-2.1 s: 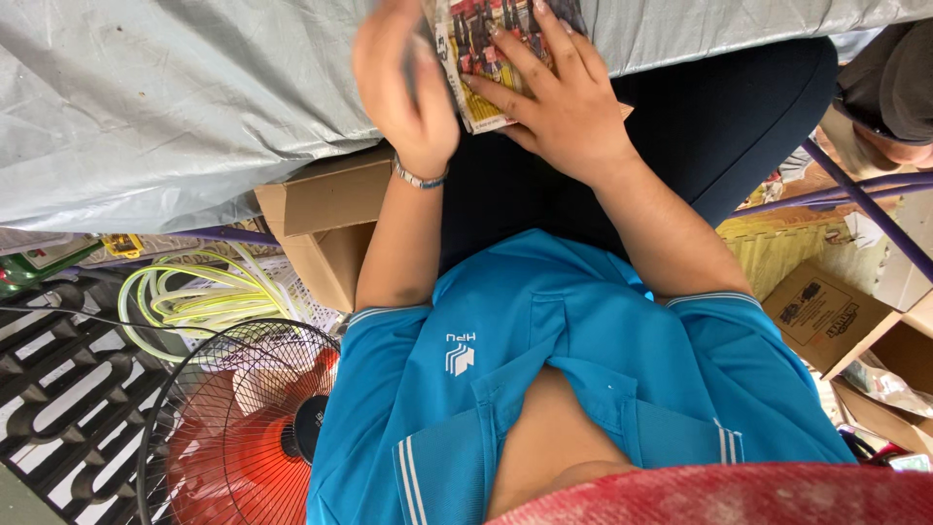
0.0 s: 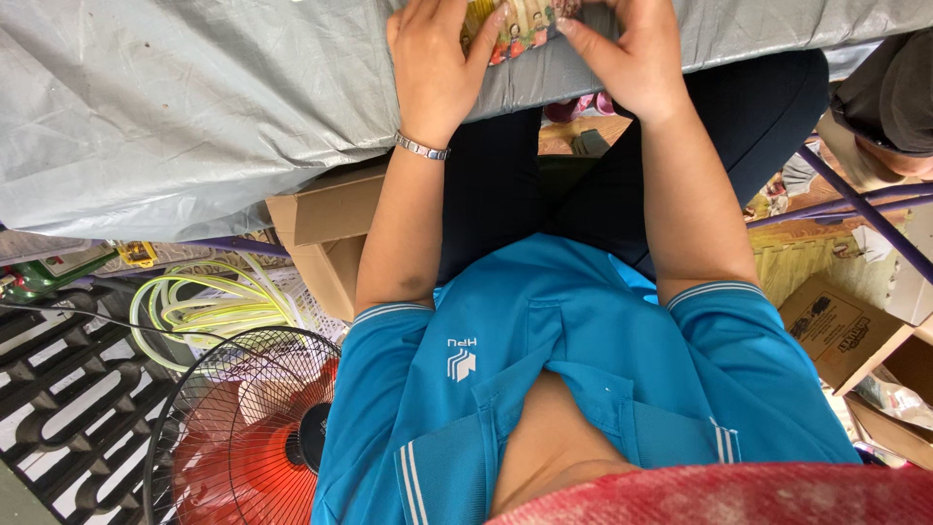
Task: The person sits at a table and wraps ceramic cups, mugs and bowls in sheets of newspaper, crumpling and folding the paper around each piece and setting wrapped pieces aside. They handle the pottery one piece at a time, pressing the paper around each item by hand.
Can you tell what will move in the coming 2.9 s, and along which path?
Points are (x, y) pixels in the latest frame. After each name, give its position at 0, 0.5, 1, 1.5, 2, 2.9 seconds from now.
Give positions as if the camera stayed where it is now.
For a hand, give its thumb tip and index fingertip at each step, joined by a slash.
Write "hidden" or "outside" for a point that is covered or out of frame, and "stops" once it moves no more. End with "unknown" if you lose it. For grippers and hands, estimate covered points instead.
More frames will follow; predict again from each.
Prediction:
colorful printed newspaper sheet: (518, 26) (524, 19) (511, 26) (553, 61) (523, 37) (539, 54)
left hand: (499, 14)/outside outside outside (515, 24)/outside (518, 30)/outside (497, 34)/outside

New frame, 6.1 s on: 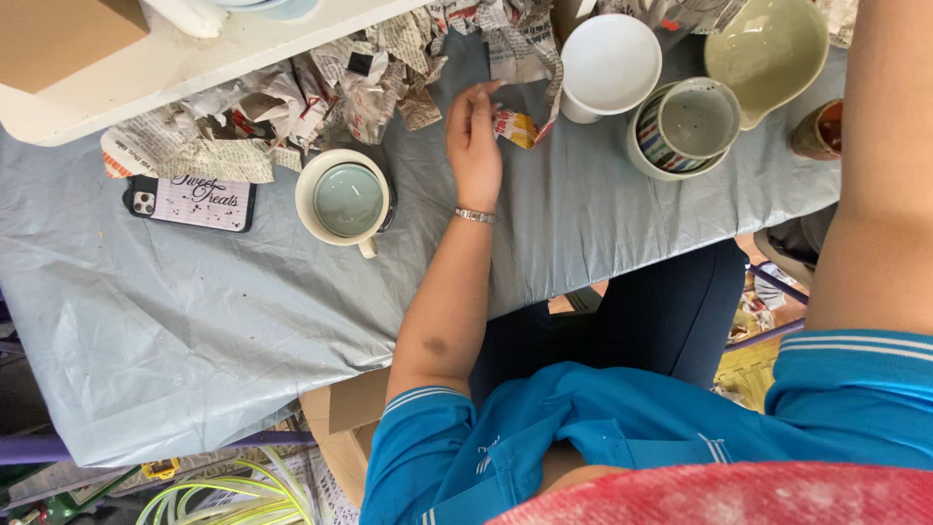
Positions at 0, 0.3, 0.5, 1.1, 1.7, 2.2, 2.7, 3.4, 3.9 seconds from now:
newspaper-wrapped ceramic piece: hidden hidden (520, 157) (527, 163) (520, 156) (507, 175) (555, 187) (543, 159) (539, 170)
left hand: (479, 90)/(492, 80) (468, 102)/(475, 75) (449, 141)/(464, 98) (457, 154)/(471, 119) (421, 152)/(456, 125) (463, 138)/(504, 115) (475, 147)/(535, 115) (502, 185)/(508, 154) (486, 177)/(492, 160)

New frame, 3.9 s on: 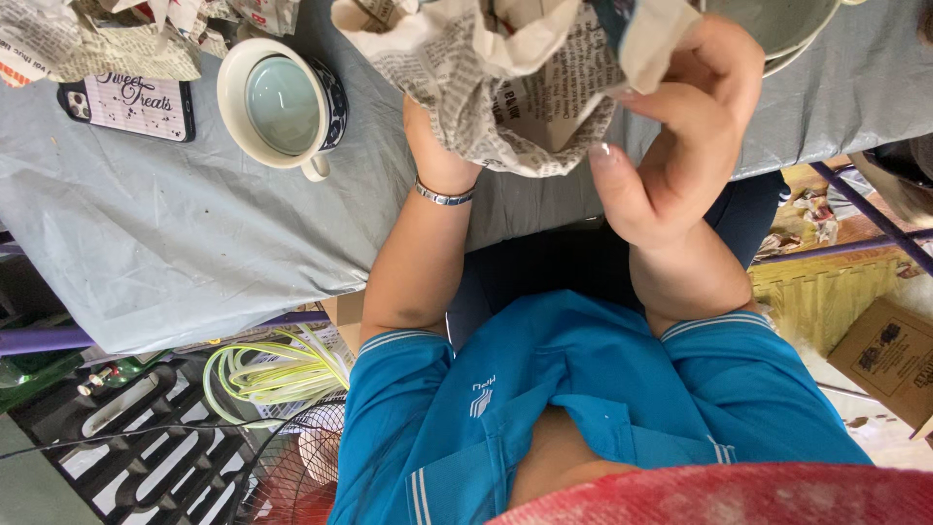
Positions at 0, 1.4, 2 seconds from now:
newspaper-wrapped ceramic piece: (513, 76) (536, 78) (513, 68)
left hand: (458, 75)/(470, 46) (416, 26)/(470, 4) (408, 41)/(444, 16)
right hand: (590, 147)/(650, 84) (589, 98)/(648, 66) (637, 59)/(698, 24)

